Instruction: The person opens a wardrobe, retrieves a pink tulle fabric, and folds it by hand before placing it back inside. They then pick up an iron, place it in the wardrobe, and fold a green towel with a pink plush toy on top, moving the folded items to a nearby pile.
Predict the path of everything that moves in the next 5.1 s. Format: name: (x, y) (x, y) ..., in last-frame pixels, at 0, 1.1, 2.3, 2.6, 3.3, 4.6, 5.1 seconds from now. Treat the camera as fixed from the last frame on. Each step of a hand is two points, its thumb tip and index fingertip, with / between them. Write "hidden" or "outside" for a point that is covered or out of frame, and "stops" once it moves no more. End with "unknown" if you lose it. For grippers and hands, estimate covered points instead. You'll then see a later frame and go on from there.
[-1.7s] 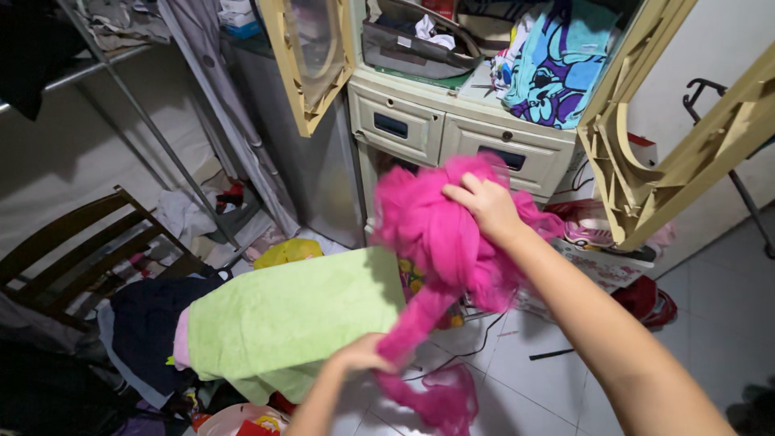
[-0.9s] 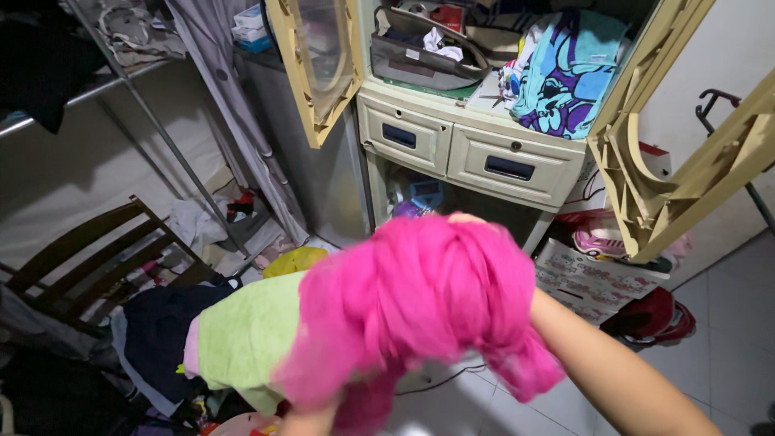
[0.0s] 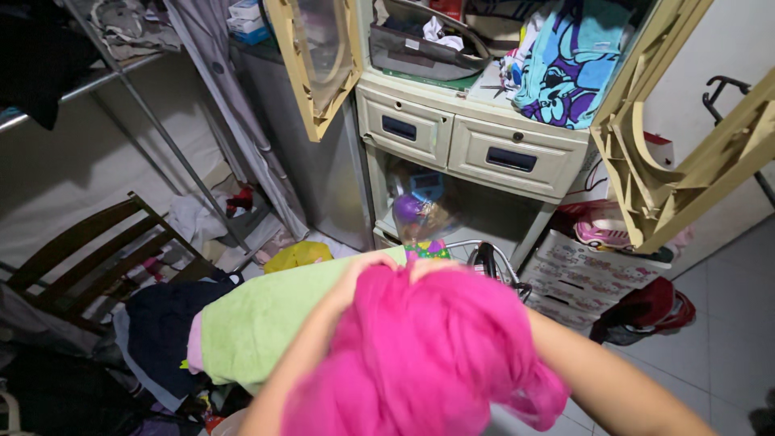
pink tulle fabric: (424, 351) (445, 258) (592, 3) outside (579, 45) (588, 1) (588, 39)
left hand: (391, 289)/(394, 278) (403, 225)/(411, 206) (547, 117)/(548, 61) (563, 102)/(569, 50) (557, 47)/(569, 31) (534, 103)/(533, 84) (494, 97)/(500, 79)
right hand: (429, 319)/(415, 312) (460, 239)/(452, 222) (645, 1)/outside outside (582, 46)/(595, 20) (540, 76)/(573, 52) (524, 47)/(544, 20)

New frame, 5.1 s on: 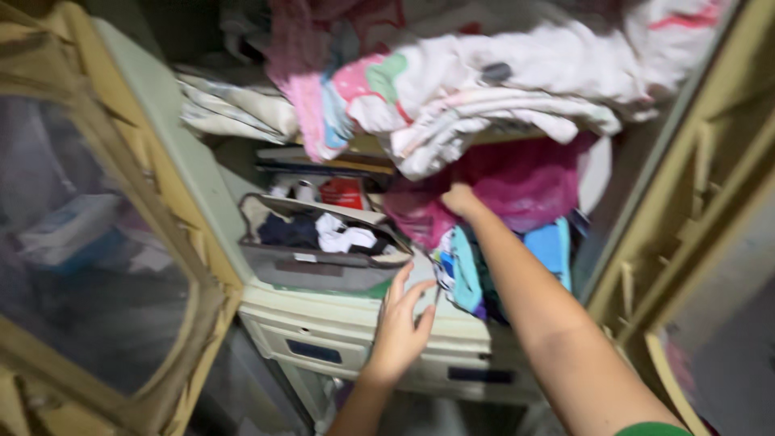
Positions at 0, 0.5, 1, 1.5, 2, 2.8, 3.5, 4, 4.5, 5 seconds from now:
pink tulle fabric: (509, 188) (499, 191) (536, 297) stops
left hand: (432, 309)/(432, 284) (408, 329)/(411, 302) (282, 404)/(248, 371) (241, 425)/outside (290, 430)/(202, 421) outside outside outside unknown
right hand: (440, 192)/(451, 162) (431, 221)/(453, 183) (519, 373)/(546, 326) (643, 421)/(624, 393) (626, 429)/(601, 401) outside outside outside outside outside

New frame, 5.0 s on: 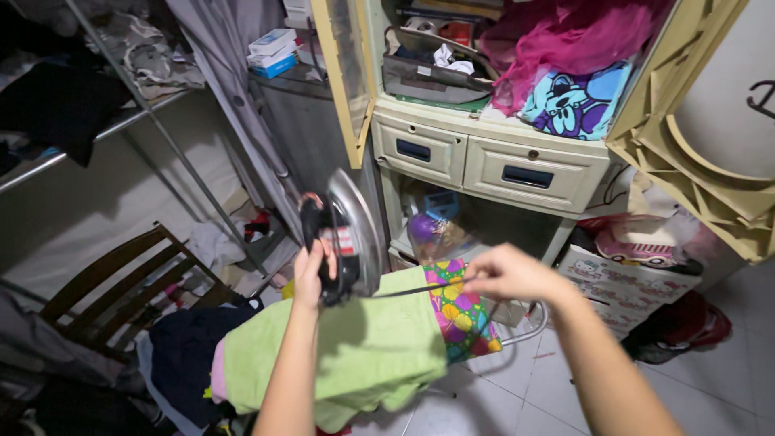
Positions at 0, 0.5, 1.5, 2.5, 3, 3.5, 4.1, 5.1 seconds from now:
black clothes iron: (341, 240) (384, 318) (357, 246) (359, 216) (387, 229) (396, 241) (418, 201) (520, 61)
left hand: (313, 241)/(326, 253) (332, 308)/(353, 324) (327, 246)/(338, 258) (327, 215)/(346, 224) (392, 237)/(385, 229) (391, 230)/(394, 240) (421, 203)/(418, 203) (507, 98)/(503, 83)
right hand: (468, 294)/(472, 292) (415, 195)/(411, 192) (471, 234)/(474, 232) (409, 303)/(390, 298) (407, 239)/(404, 234) (414, 241)/(410, 227) (453, 214)/(455, 191) (527, 113)/(525, 87)

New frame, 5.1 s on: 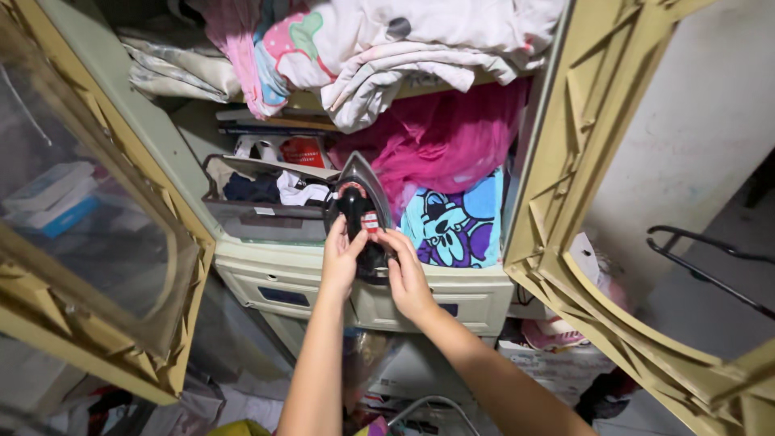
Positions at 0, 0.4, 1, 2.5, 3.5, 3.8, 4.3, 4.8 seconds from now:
black clothes iron: (361, 216) (358, 197) (383, 175) (378, 181) (377, 177) (375, 183) stops
left hand: (367, 234)/(359, 212) (372, 223)/(359, 195) (400, 199)/(387, 180) (314, 209)/(274, 186) (340, 230)/(303, 205) (342, 232)/(306, 202) (341, 257)/(322, 233) (356, 375)/(339, 347)
right hand: (392, 263)/(379, 237) (394, 248)/(378, 225) (405, 226)/(401, 198) (374, 216)/(391, 208) (369, 215)/(386, 201) (373, 228)/(383, 203) (370, 264)/(373, 231) (408, 372)/(397, 337)

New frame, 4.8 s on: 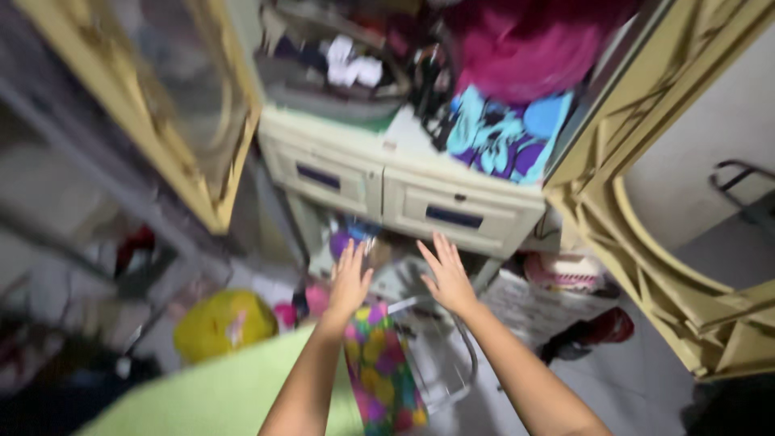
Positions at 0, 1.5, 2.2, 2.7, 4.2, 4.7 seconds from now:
green towel with pink end: (230, 394) (230, 394) outside outside outside (310, 400)
floral ironing board: (381, 369) (381, 369) (381, 369) (381, 369) (366, 385) (412, 390)
left hand: (372, 272)/(361, 244) outside outside outside (329, 367)/(314, 350) (368, 427)/(364, 403)
right hand: (423, 278)/(421, 244) (354, 388)/(364, 343) (362, 420)/(372, 384) outside (477, 381)/(461, 387) (549, 423)/(525, 435)

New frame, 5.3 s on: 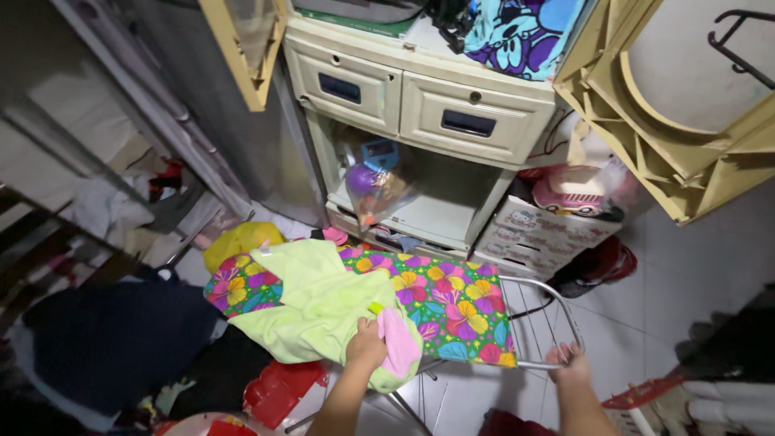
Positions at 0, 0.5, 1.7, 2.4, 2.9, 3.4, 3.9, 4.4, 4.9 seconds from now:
green towel with pink end: (329, 309) (313, 340) (313, 318) (312, 361) (234, 349) (208, 364) (127, 372) (92, 393) (101, 402)
floral ironing board: (424, 305) (410, 338) (389, 332) (365, 333) outside outside outside outside outside
left hand: (385, 335)/(376, 326) (303, 331)/(277, 332) (266, 337)/(278, 327) (280, 340)/(280, 336) (337, 299)/(332, 268) (287, 281)/(280, 291) (225, 293)/(214, 302) (138, 295)/(125, 305) (73, 294)/(73, 302)
right hand: (574, 334)/(559, 339) (572, 364)/(558, 361) (656, 333)/(660, 318) (490, 212)/(491, 190) (350, 236)/(332, 235) (342, 298)/(347, 297) (328, 363)/(331, 363) (287, 381)/(291, 390) (327, 389)/(331, 395)

